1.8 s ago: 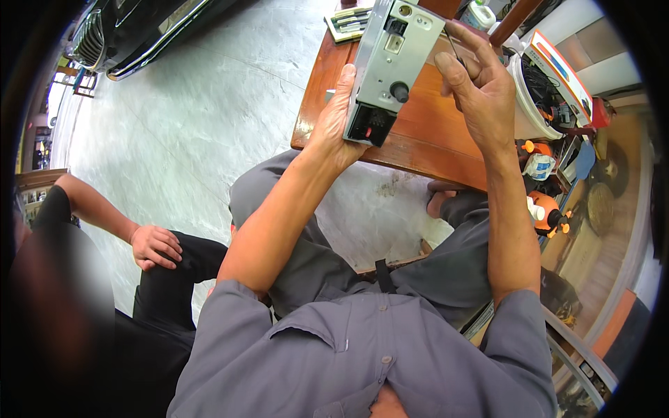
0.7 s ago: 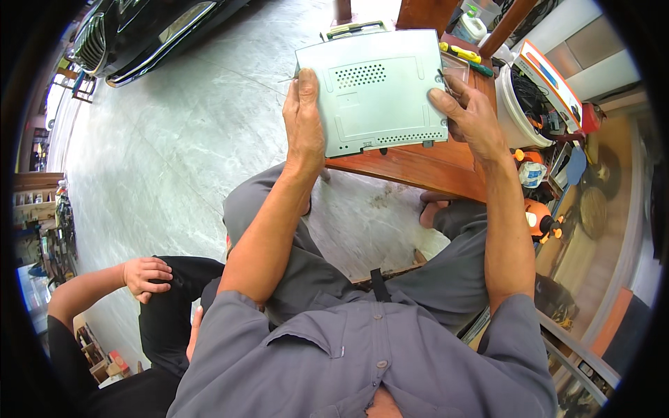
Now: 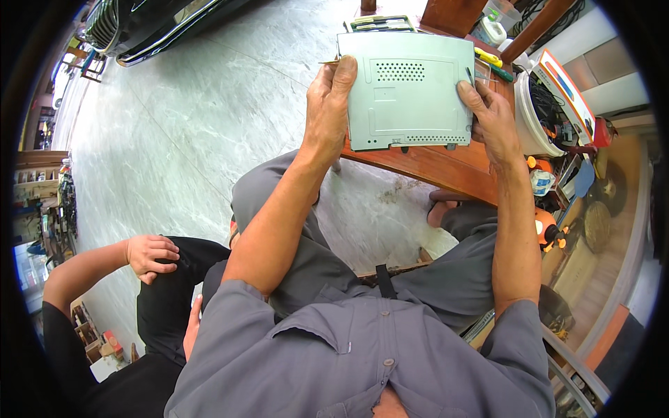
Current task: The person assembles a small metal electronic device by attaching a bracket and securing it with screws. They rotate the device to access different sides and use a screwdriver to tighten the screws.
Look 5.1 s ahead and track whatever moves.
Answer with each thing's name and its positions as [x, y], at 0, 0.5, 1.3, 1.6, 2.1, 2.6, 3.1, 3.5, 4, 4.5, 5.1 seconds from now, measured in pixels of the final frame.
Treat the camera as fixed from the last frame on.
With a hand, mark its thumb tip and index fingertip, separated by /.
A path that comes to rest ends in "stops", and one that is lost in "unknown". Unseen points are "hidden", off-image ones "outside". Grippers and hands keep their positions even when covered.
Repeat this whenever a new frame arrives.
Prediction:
silver metal car stereo unit with brackets: [408, 91] [412, 84] [415, 74] [435, 89] [447, 97] [445, 102] [444, 99] [445, 100] [440, 101] [436, 100] [423, 107]
black precision screwdriver with green cap: [471, 80] [479, 82] [492, 76] [490, 96] hidden hidden hidden hidden [508, 105] [504, 106] [490, 106]
left hand: [349, 57]/[359, 69] [391, 84]/[364, 57] [407, 100]/[381, 44] [433, 113]/[415, 35] [429, 122]/[413, 70] [422, 126]/[413, 73] [422, 124]/[412, 71] [423, 125]/[413, 71] [418, 125]/[409, 71] [416, 126]/[406, 73] [397, 122]/[400, 78]
right hand: [462, 83]/[453, 92] [460, 86]/[464, 105] [461, 90]/[472, 58] [450, 114]/[465, 59] [478, 114]/[490, 70] [474, 118]/[489, 71] [473, 116]/[487, 67] [478, 116]/[486, 66] [472, 116]/[481, 66] [469, 119]/[478, 66] [457, 122]/[462, 69]

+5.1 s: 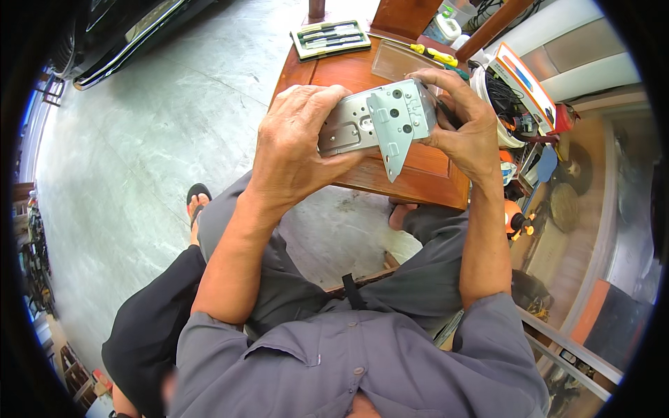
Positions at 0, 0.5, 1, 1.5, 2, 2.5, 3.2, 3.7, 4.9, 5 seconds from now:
silver metal car stereo unit with brackets: [374, 120] [371, 121] [360, 101] [342, 99] [346, 108] [288, 86] [323, 89] [332, 89] [357, 110] [357, 108]
black precision screwdriver with green cap: [447, 113] [441, 115] [431, 106] [424, 105] hidden hidden hidden hidden hidden hidden
left hand: [347, 138]/[349, 92] [351, 144]/[340, 92] [346, 136]/[315, 77] [316, 130]/[294, 81] [304, 104]/[292, 83] [213, 83]/[247, 74] [251, 85]/[305, 81] [255, 80]/[311, 78] [279, 76]/[322, 80] [278, 77]/[322, 80]
right hand: [412, 132]/[416, 76] [397, 137]/[405, 79] [397, 133]/[404, 76] [390, 126]/[396, 74] [455, 79]/[439, 62] [476, 67]/[463, 57] [432, 84]/[432, 82] [443, 73]/[436, 68] [446, 73]/[432, 71] [444, 73]/[431, 72]

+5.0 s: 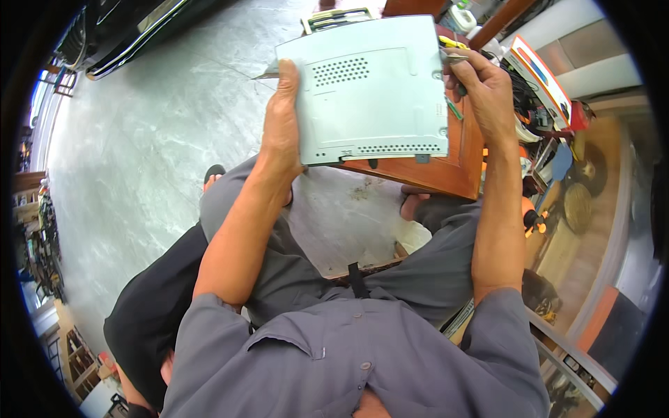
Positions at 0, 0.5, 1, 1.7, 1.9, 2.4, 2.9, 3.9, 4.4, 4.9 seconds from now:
silver metal car stereo unit with brackets: [366, 92] [368, 92] [365, 94] [362, 80] [372, 80] [361, 82] [348, 85] [334, 93] [322, 104] [323, 109]
black precision screwdriver with green cap: hidden hidden [439, 94] [439, 88] [440, 93] [446, 96] [433, 92] [417, 100] [395, 114] [389, 123]
left hand: [285, 60]/[332, 64] [282, 58]/[323, 63] [361, 219]/[402, 142] [367, 211]/[417, 134] [332, 237]/[373, 168] [288, 61]/[310, 58] [262, 60]/[303, 62] [253, 63]/[291, 67] [272, 65]/[284, 84] [288, 76]/[287, 90]
right hand: [455, 58]/[441, 58] [453, 62]/[440, 62] [434, 77]/[429, 69] [428, 112]/[422, 70] [429, 122]/[422, 61] [428, 127]/[431, 60] [426, 113]/[418, 66] [415, 119]/[403, 78] [391, 132]/[382, 100] [389, 137]/[379, 112]

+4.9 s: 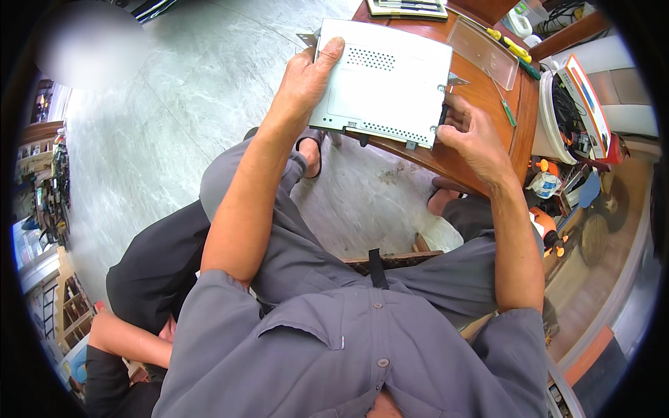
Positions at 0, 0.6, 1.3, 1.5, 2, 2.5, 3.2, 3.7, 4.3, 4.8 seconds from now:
black precision screwdriver with green cap: [443, 113] [442, 109] [483, 115] [482, 126] [438, 133] [434, 143] [433, 143] [436, 151] [431, 159] [427, 152]
left hand: [346, 41]/[336, 58] [361, 54]/[330, 59] [418, 167]/[406, 174] [403, 135]/[408, 179] [401, 132]/[406, 166] [400, 132]/[407, 160] [425, 184]/[410, 184] [408, 154]/[406, 95] [413, 155]/[404, 86] [411, 154]/[404, 86]
right hand: [442, 128]/[433, 99] [439, 123]/[432, 93] [479, 121]/[473, 91] [479, 135]/[473, 112] [460, 157]/[450, 133] [454, 168]/[447, 136] [457, 166]/[450, 142] [454, 169]/[448, 150] [434, 168]/[432, 156] [429, 154]/[425, 160]

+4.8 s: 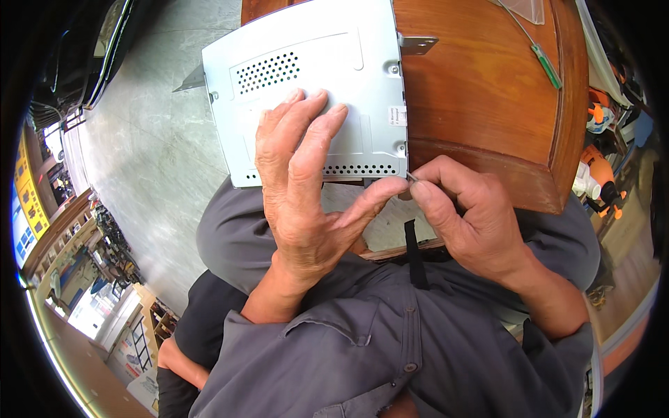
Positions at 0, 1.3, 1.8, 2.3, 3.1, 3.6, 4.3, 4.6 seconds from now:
black precision screwdriver with green cap: [416, 180] [447, 201] [450, 198] [417, 172] [486, 190] [536, 134] [466, 78] [456, 107]
left hand: [395, 183]/[336, 105] [404, 190]/[350, 117] [401, 187]/[349, 120] [380, 165]/[342, 114] [399, 171]/[397, 161] [414, 188]/[412, 177] [421, 185]/[414, 169] [415, 188]/[406, 177]
right hand: [416, 188]/[416, 190] [422, 194]/[427, 183] [426, 193]/[428, 182] [424, 187]/[436, 178] [469, 197]/[463, 157] [595, 99]/[548, 48] [477, 67]/[465, 35] [460, 97]/[455, 58]

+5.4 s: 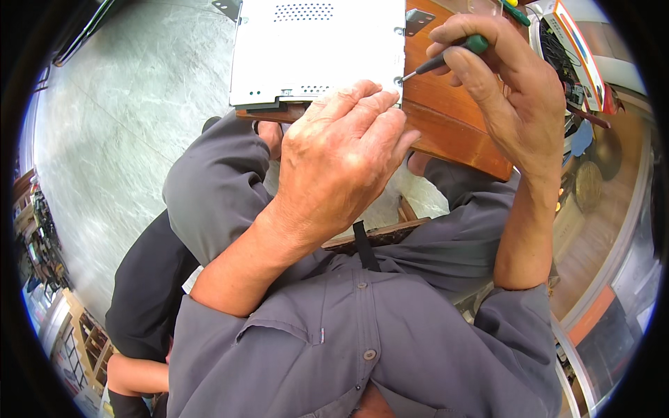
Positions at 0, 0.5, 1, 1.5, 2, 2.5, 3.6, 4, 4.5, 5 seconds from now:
black precision screwdriver with green cap: [443, 59] [437, 57] [429, 58] [520, 42] [478, 5] outside [431, 70] [434, 70] [435, 70] [436, 65]
left hand: [396, 133]/[394, 117] [400, 132]/[396, 117] [400, 130]/[394, 117] [390, 111]/[386, 107] [389, 106]/[387, 100] [393, 110]/[391, 105] [347, 52]/[340, 27] [351, 56]/[347, 30] [353, 56]/[354, 33] [356, 56]/[353, 38]
right hand: [447, 56]/[440, 31] [427, 62]/[428, 44] [423, 60]/[420, 46] [536, 22]/[525, 2] outside outside [406, 76]/[407, 78] [405, 76]/[405, 72] stops

